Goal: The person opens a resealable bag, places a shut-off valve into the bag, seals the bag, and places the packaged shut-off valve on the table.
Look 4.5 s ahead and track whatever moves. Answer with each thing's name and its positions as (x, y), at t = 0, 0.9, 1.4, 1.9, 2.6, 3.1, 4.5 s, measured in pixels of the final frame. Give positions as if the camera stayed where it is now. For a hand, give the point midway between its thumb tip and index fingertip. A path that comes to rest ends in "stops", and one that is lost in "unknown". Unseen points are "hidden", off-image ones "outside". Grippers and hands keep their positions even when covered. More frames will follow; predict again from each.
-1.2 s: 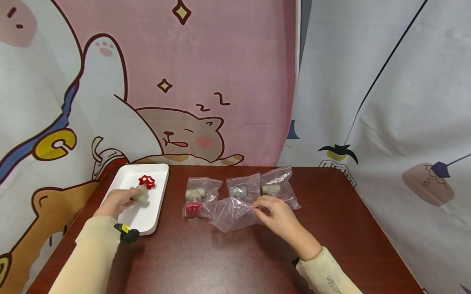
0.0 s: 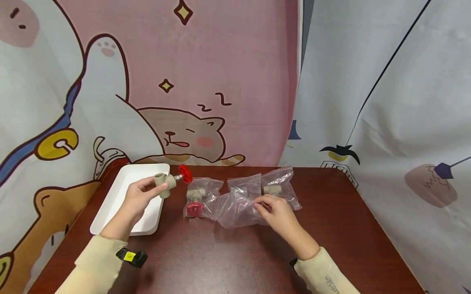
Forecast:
beige shut-off valve with red handwheel: (172, 180) (195, 192) (195, 192) (201, 193) (206, 199) (209, 207) (216, 211)
left hand: (170, 181) (191, 196) (192, 195) (198, 197) (205, 201) (208, 205) (215, 209)
right hand: (259, 205) (261, 201) (259, 203) (256, 206) (254, 206) (251, 206) (241, 202)

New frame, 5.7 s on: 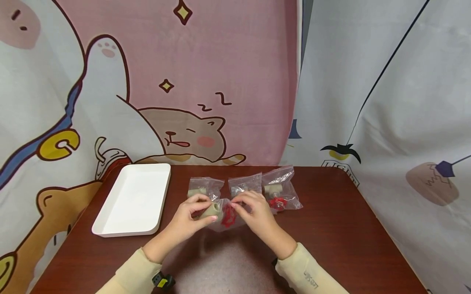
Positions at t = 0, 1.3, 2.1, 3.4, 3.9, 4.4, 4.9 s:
beige shut-off valve with red handwheel: (219, 213) (222, 223) (223, 222) (234, 227) stops
clear resealable plastic bag: (226, 215) (224, 218) (220, 217) (233, 225) stops
left hand: (222, 212) (219, 206) (215, 199) (223, 211) (222, 211) (225, 212) (229, 212)

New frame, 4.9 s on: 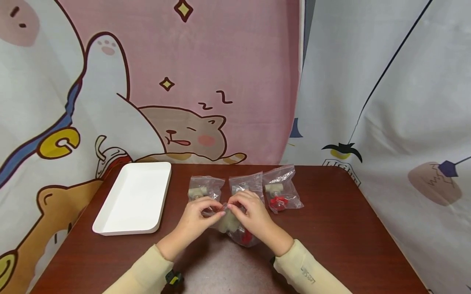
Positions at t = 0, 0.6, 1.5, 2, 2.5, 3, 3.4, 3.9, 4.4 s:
right hand: (232, 206) (233, 207) (234, 207) (236, 207) (235, 207) (235, 208) (236, 207) (240, 205) (244, 203)

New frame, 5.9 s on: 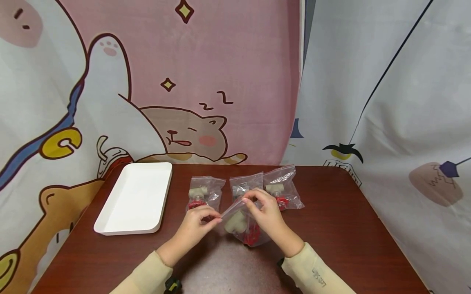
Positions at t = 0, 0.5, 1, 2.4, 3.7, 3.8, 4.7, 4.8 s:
beige shut-off valve with red handwheel: (243, 228) (243, 228) (244, 228) (246, 227) (269, 220) (275, 221) (318, 205) (320, 203)
clear resealable plastic bag: (244, 223) (244, 223) (245, 223) (247, 221) (269, 215) (275, 215) (321, 199) (322, 198)
left hand: (227, 221) (226, 220) (225, 221) (223, 223) (173, 200) (159, 198) (99, 215) (99, 216)
right hand: (248, 200) (248, 201) (250, 199) (256, 198) (283, 195) (290, 193) (344, 175) (345, 174)

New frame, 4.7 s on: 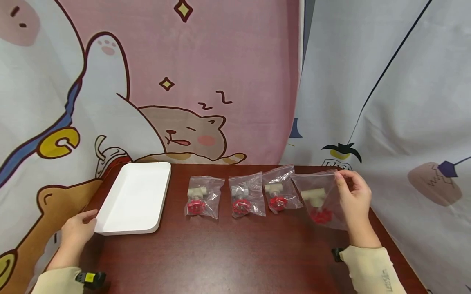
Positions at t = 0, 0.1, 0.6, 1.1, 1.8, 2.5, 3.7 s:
beige shut-off valve with red handwheel: (317, 205) (319, 203) (316, 201) (314, 198) (316, 197) (322, 198) (322, 196)
right hand: (343, 174) (344, 174) (340, 170) (331, 163) (333, 167) (344, 187) (348, 194)

